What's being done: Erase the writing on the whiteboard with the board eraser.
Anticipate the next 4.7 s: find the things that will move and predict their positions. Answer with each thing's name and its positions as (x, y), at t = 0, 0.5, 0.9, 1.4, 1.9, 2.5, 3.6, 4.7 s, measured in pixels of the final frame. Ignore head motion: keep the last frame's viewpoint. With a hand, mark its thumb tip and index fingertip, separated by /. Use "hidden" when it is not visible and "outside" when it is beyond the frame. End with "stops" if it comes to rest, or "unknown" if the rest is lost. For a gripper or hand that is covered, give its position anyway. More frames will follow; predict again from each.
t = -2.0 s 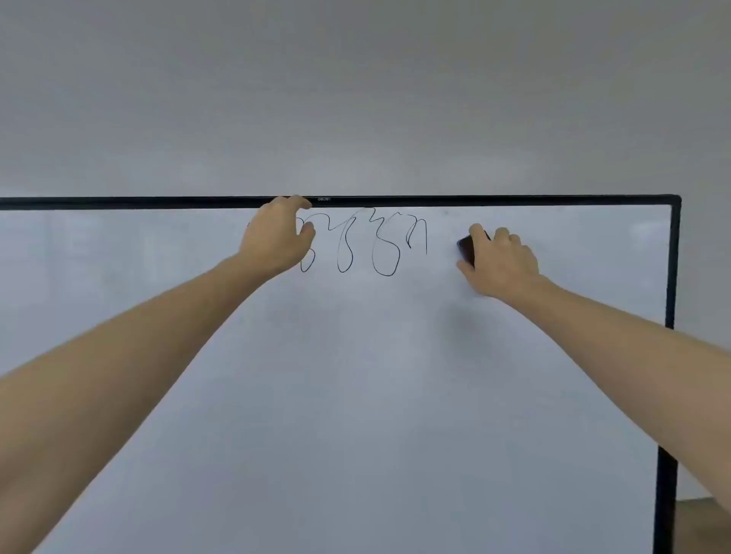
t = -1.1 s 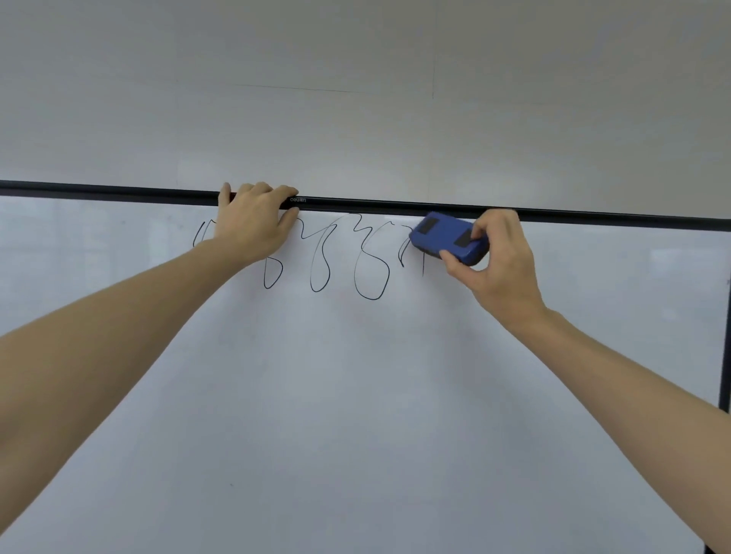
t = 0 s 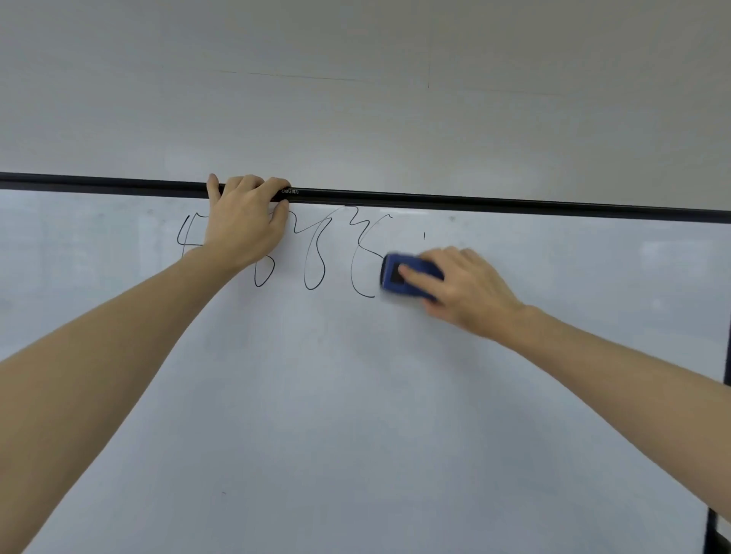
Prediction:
blue board eraser with brown felt: (415, 278) (446, 238) (403, 236) (382, 247) (355, 288) (346, 252) (295, 299) (272, 231)
left hand: (281, 200)/(284, 186) (278, 199)/(284, 185) (283, 198)/(284, 186) (280, 198)/(284, 185) (273, 196)/(284, 184) (271, 196)/(284, 184) (176, 196)/(183, 186) (166, 197)/(175, 187)
right hand: (431, 286)/(413, 263) (451, 253)/(450, 222) (418, 247)/(404, 220) (395, 257)/(379, 230) (369, 287)/(348, 273) (364, 254)/(343, 236) (313, 301)/(291, 288) (286, 249)/(271, 220)

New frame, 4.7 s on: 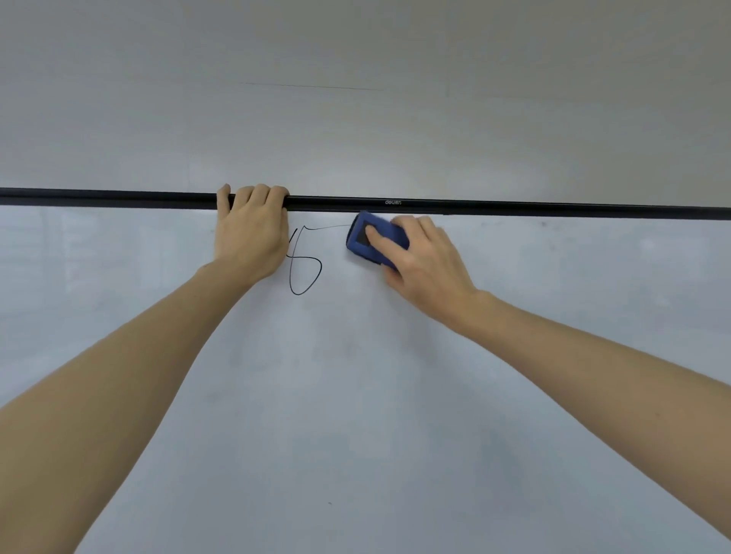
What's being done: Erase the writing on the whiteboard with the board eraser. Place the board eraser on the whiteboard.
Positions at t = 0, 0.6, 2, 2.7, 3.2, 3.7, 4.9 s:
blue board eraser with brown felt: (380, 241) (427, 238) (312, 263) (329, 305) (342, 304) (371, 293) (437, 291)
left hand: (275, 211)/(277, 200) (260, 218)/(279, 195) (244, 209)/(255, 191) (243, 209)/(256, 191) (242, 212)/(256, 192) (242, 212)/(255, 194) (274, 170)/(254, 212)
right hand: (396, 259)/(378, 230) (439, 254)/(426, 224) (328, 270)/(308, 253) (346, 310)/(320, 292) (358, 311)/(335, 291) (361, 314)/(363, 248) (501, 165)/(499, 174)

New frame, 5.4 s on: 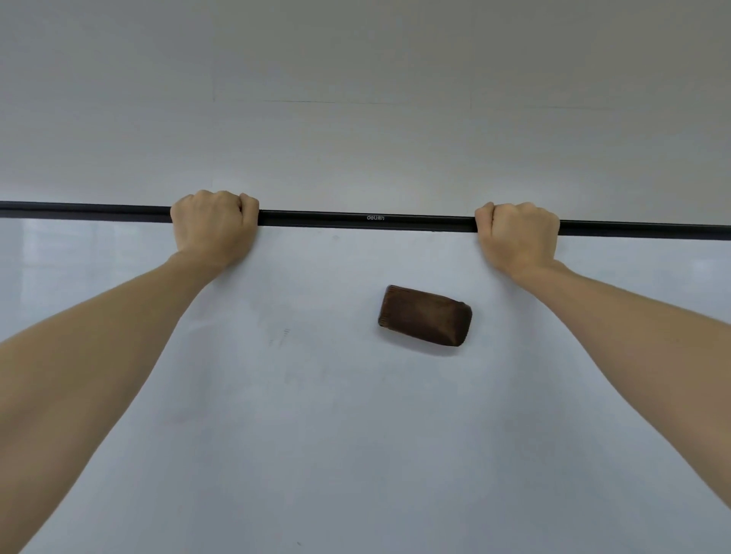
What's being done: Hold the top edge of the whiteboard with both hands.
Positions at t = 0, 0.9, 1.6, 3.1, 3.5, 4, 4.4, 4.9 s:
black-framed whiteboard: (365, 390) (359, 366) (317, 340) (300, 320) (303, 317) (298, 311) (309, 308) (310, 306)
left hand: (237, 193)/(226, 230) (251, 209)/(241, 236) (232, 221)/(225, 244) (242, 235)/(237, 252) (248, 239)/(242, 253) (261, 243)/(257, 255) (268, 244)/(263, 255) (269, 244)/(264, 255)
right hand: (495, 203)/(503, 233) (452, 217)/(459, 242) (392, 228)/(399, 250) (361, 242)/(367, 257) (358, 244)/(364, 258) stops

